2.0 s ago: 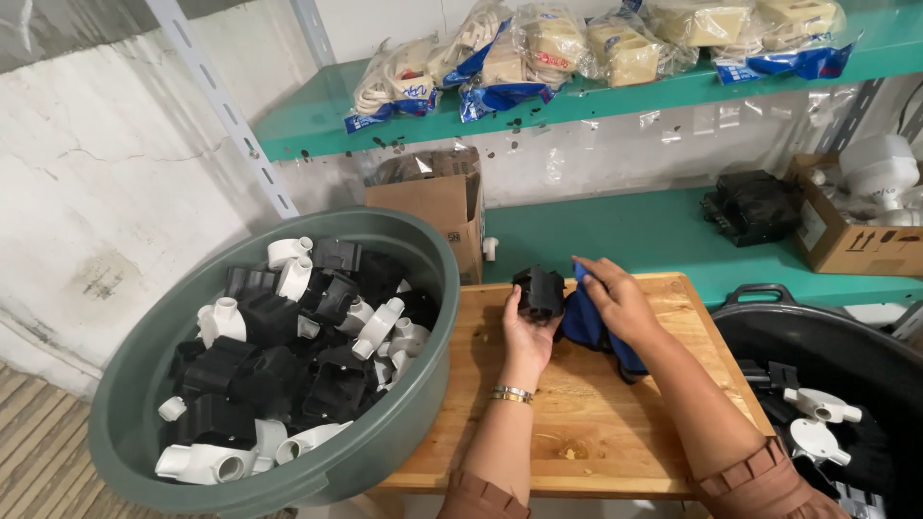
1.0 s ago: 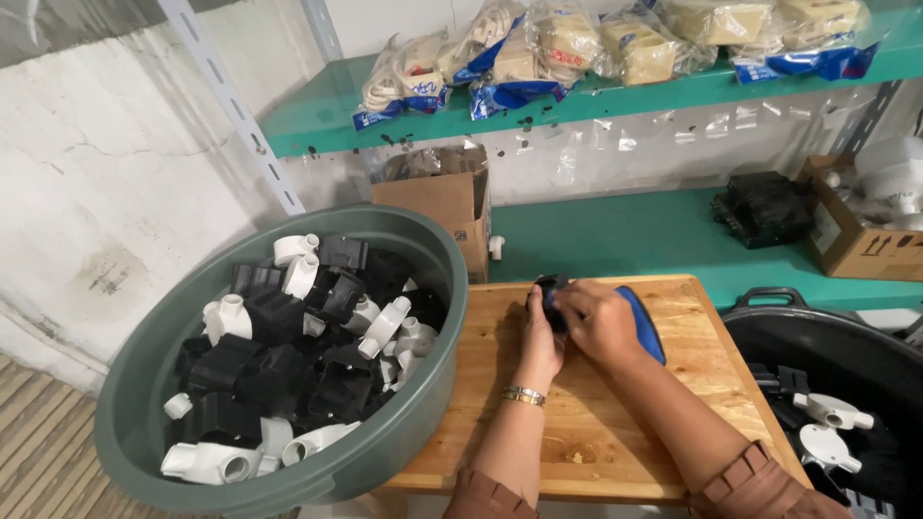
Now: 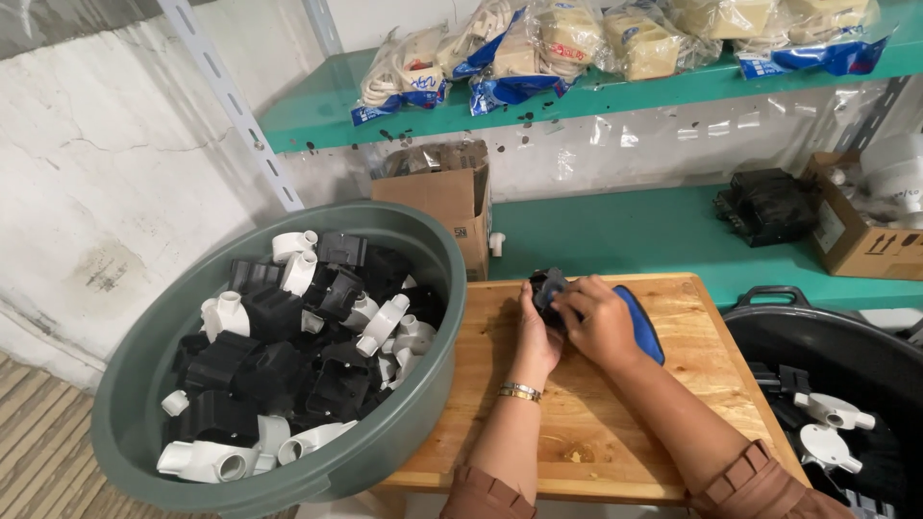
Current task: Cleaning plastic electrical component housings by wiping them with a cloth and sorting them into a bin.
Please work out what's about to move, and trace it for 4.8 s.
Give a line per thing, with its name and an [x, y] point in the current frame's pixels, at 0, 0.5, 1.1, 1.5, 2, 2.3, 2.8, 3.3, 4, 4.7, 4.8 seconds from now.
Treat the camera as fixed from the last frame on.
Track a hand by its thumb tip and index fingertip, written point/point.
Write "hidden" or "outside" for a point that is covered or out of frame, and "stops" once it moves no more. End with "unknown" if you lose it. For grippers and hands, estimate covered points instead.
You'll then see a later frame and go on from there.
blue cloth with black trim: [639, 323] [633, 325] [646, 323] [644, 323] [634, 325] [629, 328] [612, 318] [591, 329] [589, 337] [603, 330] [605, 330]
left hand: [528, 277]/[551, 281] [521, 279]/[546, 284] [520, 278]/[546, 278] [515, 279]/[543, 278] [506, 279]/[534, 282] [507, 280]/[535, 282] [518, 287]/[526, 287] stops
right hand: [558, 302]/[557, 304] [549, 309]/[558, 319] [564, 298]/[567, 295] [561, 299]/[563, 294] [548, 309]/[546, 306] [546, 316]/[543, 314] [597, 279]/[594, 272] [570, 303]/[562, 292] [572, 309]/[561, 300] [581, 305]/[573, 298] [584, 306]/[579, 301]

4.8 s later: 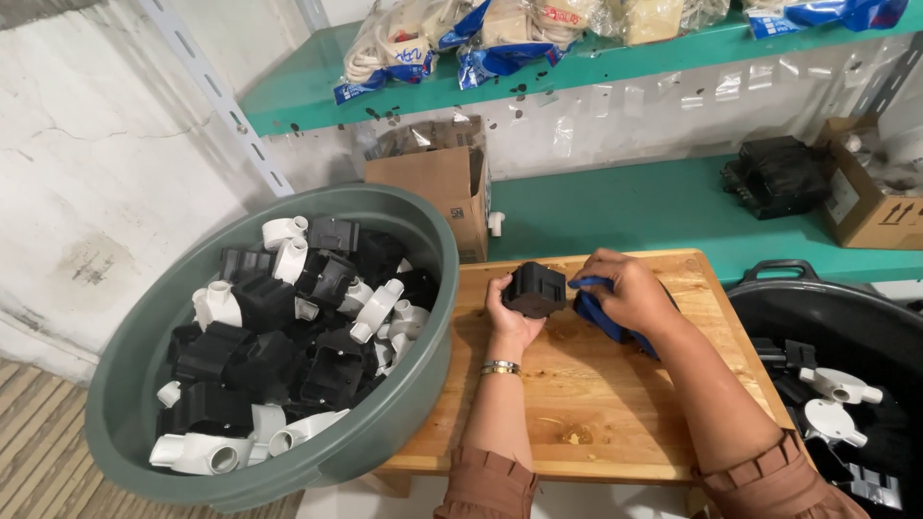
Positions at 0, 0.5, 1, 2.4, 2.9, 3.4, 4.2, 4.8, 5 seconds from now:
blue cloth with black trim: [601, 313] [606, 310] [592, 326] [593, 326] [596, 321] [599, 323] [586, 328] [595, 326] [592, 334]
left hand: [512, 276]/[524, 276] [516, 274]/[528, 270] [531, 287]/[540, 272] [540, 280]/[540, 269] [556, 286]/[546, 271] [562, 295]/[552, 282] [534, 268]/[535, 289] [555, 274]/[548, 294] [537, 272]/[535, 291]
right hand: [580, 289]/[574, 283] [588, 274]/[580, 267] [572, 278]/[566, 274] [570, 294]/[566, 287] [573, 290]/[569, 285] [575, 284]/[572, 277] [561, 292]/[558, 284] [571, 287]/[565, 279] [566, 298]/[560, 290]

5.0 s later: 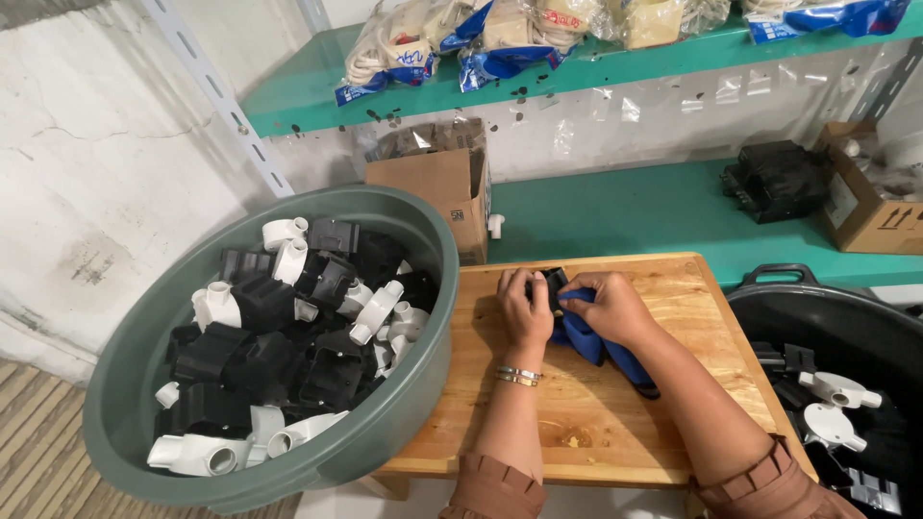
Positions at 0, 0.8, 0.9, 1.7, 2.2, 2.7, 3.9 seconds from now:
black plastic electrical box: [551, 287] [551, 288] [554, 288] [552, 287] [554, 289] [552, 291] [561, 263]
blue cloth with black trim: [593, 336] [593, 335] [593, 334] [595, 334] [594, 332] [594, 330] [604, 321]
left hand: [537, 273]/[536, 292] [537, 275]/[536, 290] [545, 276]/[542, 293] [542, 276]/[540, 290] [549, 277]/[546, 290] [556, 280]/[550, 288] [567, 279]/[562, 274]
right hand: [567, 300]/[560, 292] [565, 301]/[562, 292] [566, 296]/[565, 286] [573, 297]/[569, 286] [574, 291]/[572, 280] [572, 287]/[572, 277] [589, 269]/[588, 264]

